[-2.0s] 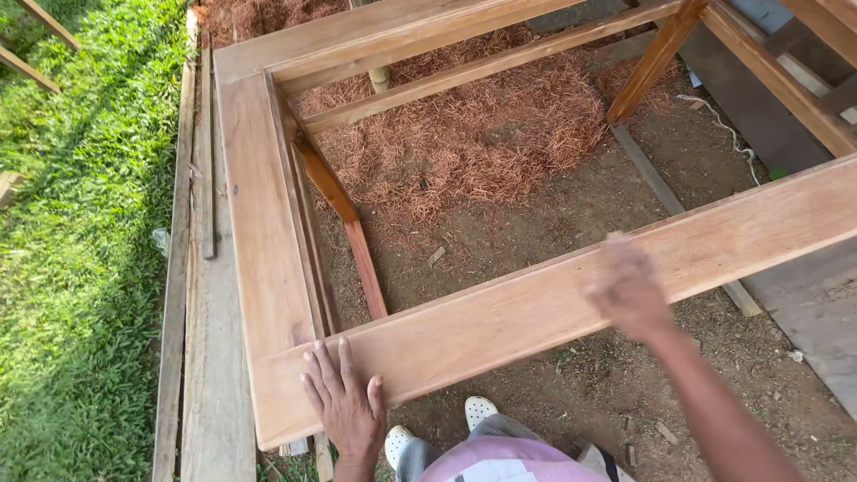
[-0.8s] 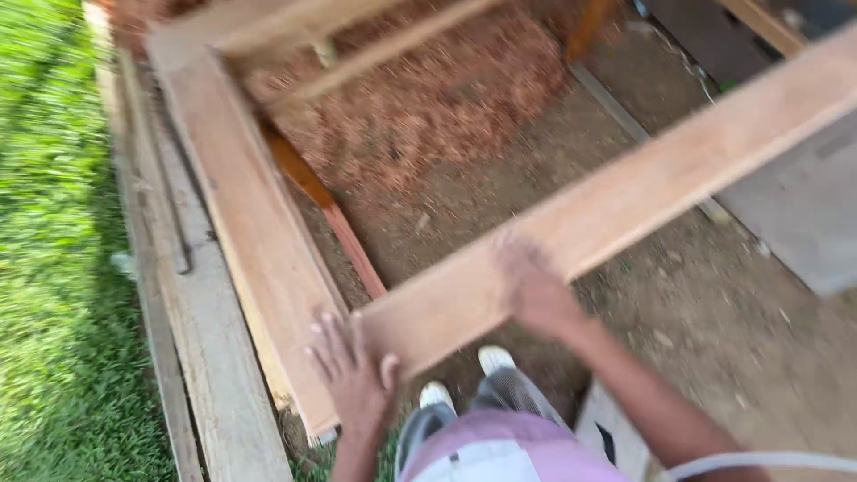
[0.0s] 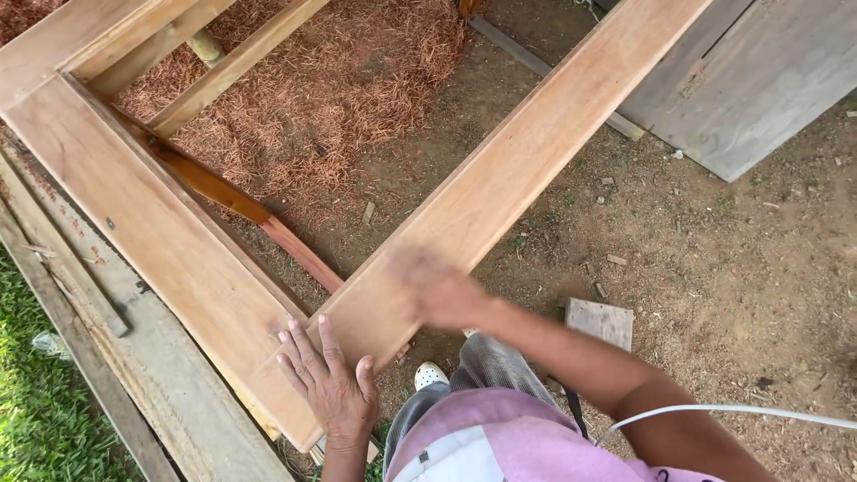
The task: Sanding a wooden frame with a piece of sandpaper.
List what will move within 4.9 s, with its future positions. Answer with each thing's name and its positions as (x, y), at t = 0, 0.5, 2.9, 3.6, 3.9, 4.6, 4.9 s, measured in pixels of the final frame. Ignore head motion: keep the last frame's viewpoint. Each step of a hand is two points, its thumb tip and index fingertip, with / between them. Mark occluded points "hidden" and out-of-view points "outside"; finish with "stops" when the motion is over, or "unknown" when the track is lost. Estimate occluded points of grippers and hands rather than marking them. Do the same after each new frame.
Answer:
left hand: (367, 354)/(320, 319) (369, 348)/(322, 317) (381, 306)/(328, 328) (374, 298)/(320, 321) (361, 271)/(302, 286) (366, 265)/(310, 262) (364, 269)/(310, 264)
right hand: (399, 321)/(382, 270) (406, 271)/(401, 223) (525, 40)/(524, 5) (531, 36)/(538, 29) (574, 3)/outside (459, 207)/(429, 159) (490, 103)/(488, 65)

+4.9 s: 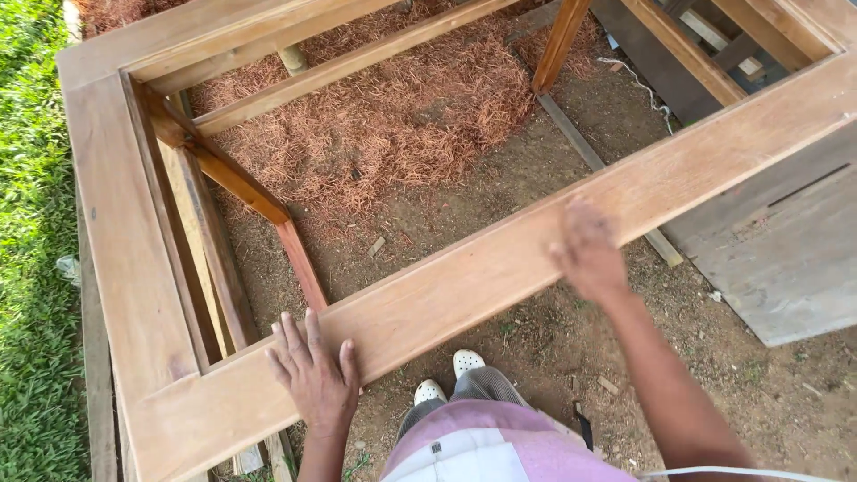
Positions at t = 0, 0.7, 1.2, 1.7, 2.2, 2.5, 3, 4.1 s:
left hand: (348, 341)/(306, 312) (330, 342)/(290, 314) (342, 343)/(301, 315) (341, 344)/(301, 316) (348, 333)/(306, 307) (374, 325)/(331, 302) (380, 318)/(332, 302) (382, 331)/(332, 326)
right hand: (548, 244)/(567, 205) (433, 319)/(441, 261) (401, 325)/(415, 262) (446, 309)/(448, 250) (639, 190)/(667, 162) (548, 224)/(573, 184) (574, 228)/(573, 183) (643, 186)/(640, 158)

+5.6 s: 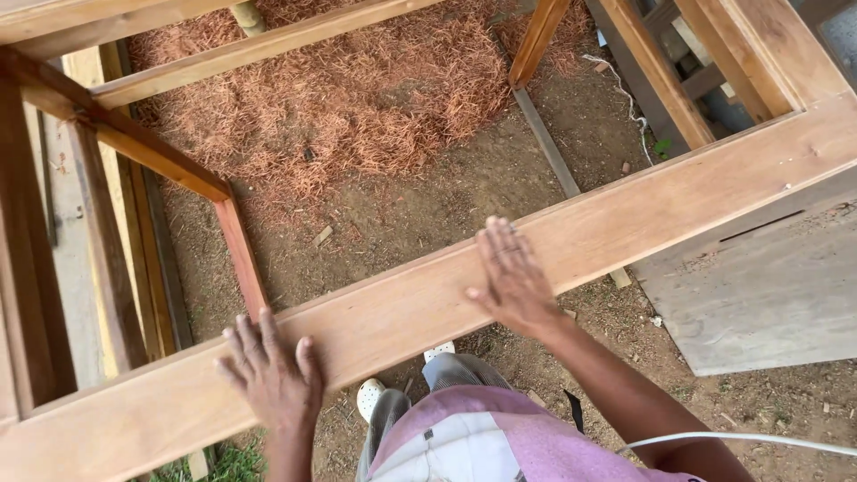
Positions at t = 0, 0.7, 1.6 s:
small gray piece of sandpaper: hidden (439, 268) (221, 308)
left hand: (302, 335)/(258, 307) (498, 354)/(459, 279) (269, 316)/(222, 300)
right hand: (470, 286)/(492, 226) (496, 263)/(471, 230) (595, 211)/(601, 194)

